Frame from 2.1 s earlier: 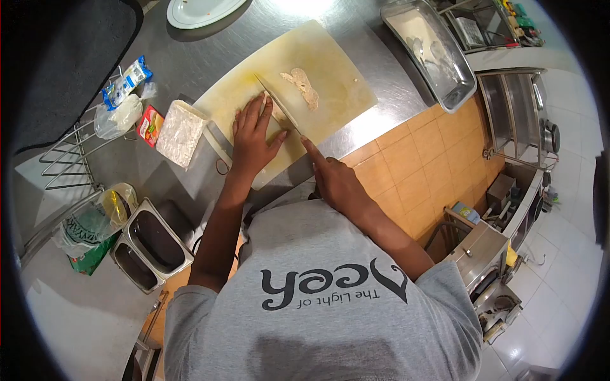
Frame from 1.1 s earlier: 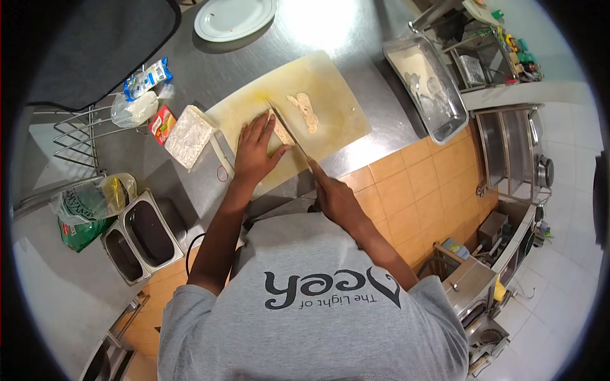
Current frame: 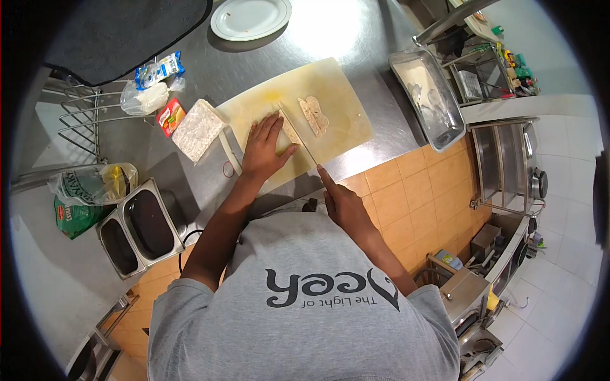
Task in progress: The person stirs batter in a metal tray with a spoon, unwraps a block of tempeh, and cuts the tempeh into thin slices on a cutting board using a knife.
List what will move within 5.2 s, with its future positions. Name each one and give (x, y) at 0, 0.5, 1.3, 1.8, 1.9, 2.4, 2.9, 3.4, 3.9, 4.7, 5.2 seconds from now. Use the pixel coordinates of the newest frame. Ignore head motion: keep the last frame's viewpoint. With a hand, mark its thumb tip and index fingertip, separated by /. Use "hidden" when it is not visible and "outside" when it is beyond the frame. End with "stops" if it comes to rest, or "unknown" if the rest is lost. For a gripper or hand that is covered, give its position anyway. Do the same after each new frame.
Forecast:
long kitchen knife: (308, 150) (304, 152) (302, 147) (316, 154) (317, 152) (316, 148) (331, 135) (313, 149) (303, 150) (299, 144) (303, 147)
left hand: (294, 146)/(281, 117) (293, 146)/(282, 120) (293, 146)/(283, 120) (293, 145)/(282, 119) (294, 145)/(282, 119) (293, 145)/(281, 119) (282, 138)/(284, 112) (293, 147)/(284, 123) (291, 145)/(285, 126) stops
right hand: (326, 194)/(321, 165) (321, 195)/(317, 166) (317, 190)/(313, 160) (330, 196)/(328, 169) (332, 193)/(329, 166) (331, 191)/(328, 165) (341, 184)/(343, 158) (329, 196)/(326, 167) (319, 193)/(316, 165) (314, 187)/(310, 158) (322, 190)/(318, 162)

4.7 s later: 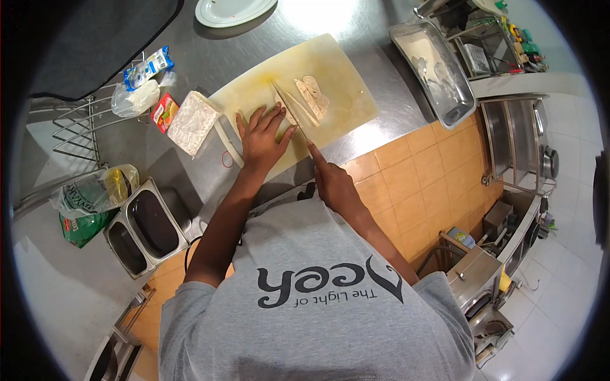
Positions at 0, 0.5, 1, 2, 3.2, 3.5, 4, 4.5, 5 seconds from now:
long kitchen knife: (298, 128) (303, 131) (313, 140) (306, 138) (298, 129) (300, 132) (306, 142) (311, 148) (325, 149)
left hand: (291, 129)/(283, 113) (291, 130)/(284, 112) (289, 128)/(283, 111) (283, 128)/(282, 110) (282, 127)/(283, 113) (284, 129)/(284, 114) (283, 129)/(283, 112) (282, 129)/(281, 111) (276, 127)/(278, 110)
right hand: (317, 172)/(311, 141) (326, 174)/(320, 145) (332, 181)/(326, 152) (327, 183)/(320, 150) (321, 176)/(313, 145) (321, 179)/(315, 149) (323, 184)/(320, 155) (331, 194)/(326, 164) (353, 199)/(348, 168)

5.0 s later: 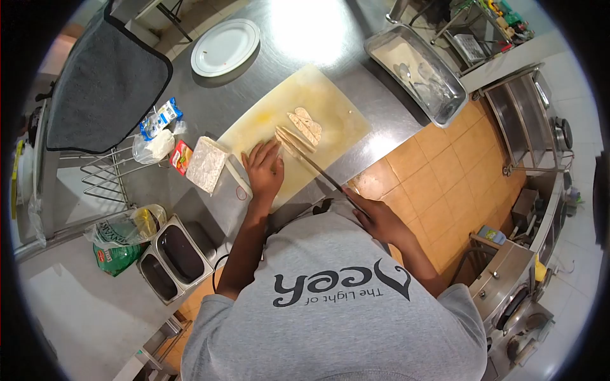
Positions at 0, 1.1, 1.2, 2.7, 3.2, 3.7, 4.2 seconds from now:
long kitchen knife: (322, 172) (380, 109) (374, 104) (377, 123) (366, 127) (375, 124) (353, 134)
small tempeh block: (286, 147) (259, 148) hidden (259, 145) hidden hidden hidden
wide tan tempeh slice: (305, 126) (305, 126) (305, 126) (313, 116) (306, 140) (301, 137) (309, 142)
thin tempeh strip: (291, 143) (263, 151) hidden (261, 153) stops
left hand: (279, 159)/(277, 144) (260, 157)/(258, 140) (282, 140)/(279, 120) (316, 108)/(308, 103) (305, 119)/(305, 105) (293, 125)/(287, 106) (305, 145)/(298, 128)
right hand: (355, 214)/(345, 186) (403, 148)/(397, 121) (400, 141)/(391, 115) (398, 158)/(392, 131) (398, 161)/(388, 135) (401, 160)/(392, 134) (384, 164)/(371, 140)

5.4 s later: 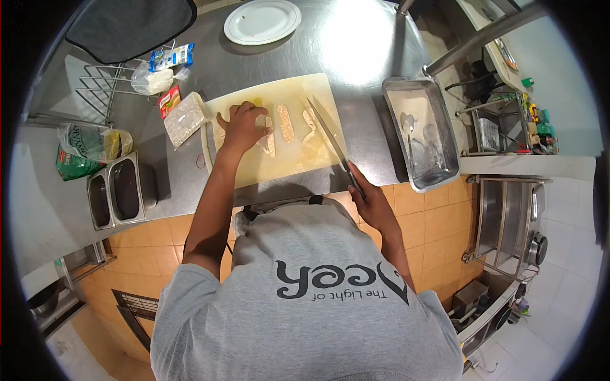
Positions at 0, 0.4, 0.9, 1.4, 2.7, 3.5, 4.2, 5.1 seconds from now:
long kitchen knife: (335, 147) (338, 145) (335, 143) (328, 143) (246, 170) (235, 151) stops
small tempeh block: hidden hidden hidden hidden (195, 132) (233, 138) stops
whitish tempeh slice: (270, 136) (271, 112) (272, 130) stops
thin tempeh strip: (263, 148) (263, 148) (260, 144) (262, 125) stops
left hand: (267, 134)/(264, 117) (267, 108)/(265, 99) (253, 149)/(254, 142) (249, 125)/(249, 118) (192, 127)/(185, 111) (236, 153)/(227, 127) (236, 155)/(229, 127) (232, 151)/(229, 127)
right hand: (350, 189)/(350, 161) (351, 188)/(352, 162) (348, 185)/(348, 159) (344, 184)/(343, 156) (274, 200)/(262, 175) (246, 191)/(245, 163) (240, 194)/(239, 164) (241, 197)/(242, 170)

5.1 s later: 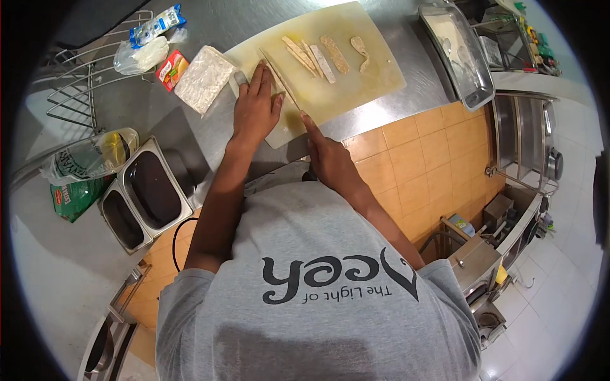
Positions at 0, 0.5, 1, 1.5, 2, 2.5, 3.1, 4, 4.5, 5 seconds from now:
long kitchen knife: (291, 97) (294, 102) (298, 113) (304, 128) (329, 173) (381, 95) (347, 96) (357, 84) (355, 77) (341, 81)
small tempeh block: (275, 83) (283, 88) (282, 94) (283, 94) (287, 94) (290, 98) (294, 103) stops
whitish tempeh slice: (322, 64) (322, 64) (322, 64) (322, 64) (322, 64) (322, 64) (322, 64) (337, 55) stops
thin tempeh strip: (299, 54) (299, 54) (299, 54) (299, 54) (299, 54) (299, 54) (305, 43) (311, 43) (308, 50) (311, 52)
left hand: (278, 96)/(268, 71) (281, 103)/(274, 78) (285, 105)/(274, 76) (286, 104)/(274, 74) (288, 103)/(273, 74) (294, 80)/(285, 55) (267, 48)/(270, 37) (298, 68)/(293, 41) (304, 81)/(303, 36) (313, 87)/(292, 45)
right hand: (311, 145)/(305, 113) (313, 151)/(309, 119) (312, 162)/(310, 130) (319, 180)/(318, 149) (354, 224)/(351, 195) (399, 146)/(401, 111) (379, 139)/(372, 107) (374, 130)/(372, 100) (374, 127)/(374, 92) (360, 130)/(358, 96)

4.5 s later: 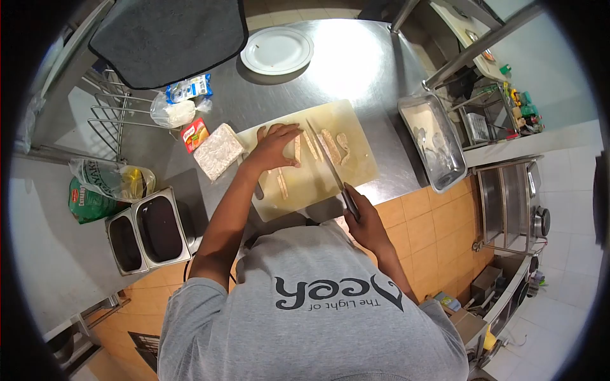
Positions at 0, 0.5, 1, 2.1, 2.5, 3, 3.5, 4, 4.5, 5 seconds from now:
long kitchen knife: (333, 170) (323, 173) (316, 169) (309, 172) (308, 172) (310, 174) (310, 172) (313, 179) (312, 178) (322, 191)
thin tempeh strip: (297, 149) (300, 153) (300, 154) (300, 157) (301, 157) (300, 157) (301, 159) (303, 160) (302, 160) (302, 154)
left hand: (296, 169)/(300, 130) (302, 175)/(290, 138) (302, 170)/(292, 139) (293, 173)/(295, 146) stops
right hand: (345, 212)/(347, 184) (333, 214)/(335, 186) (328, 208)/(328, 180) (319, 213)/(319, 183) (316, 213)/(318, 183) (321, 216)/(319, 185) (322, 216)/(320, 183) (323, 225)/(322, 191) (322, 222)/(320, 190) (337, 239)/(333, 207)

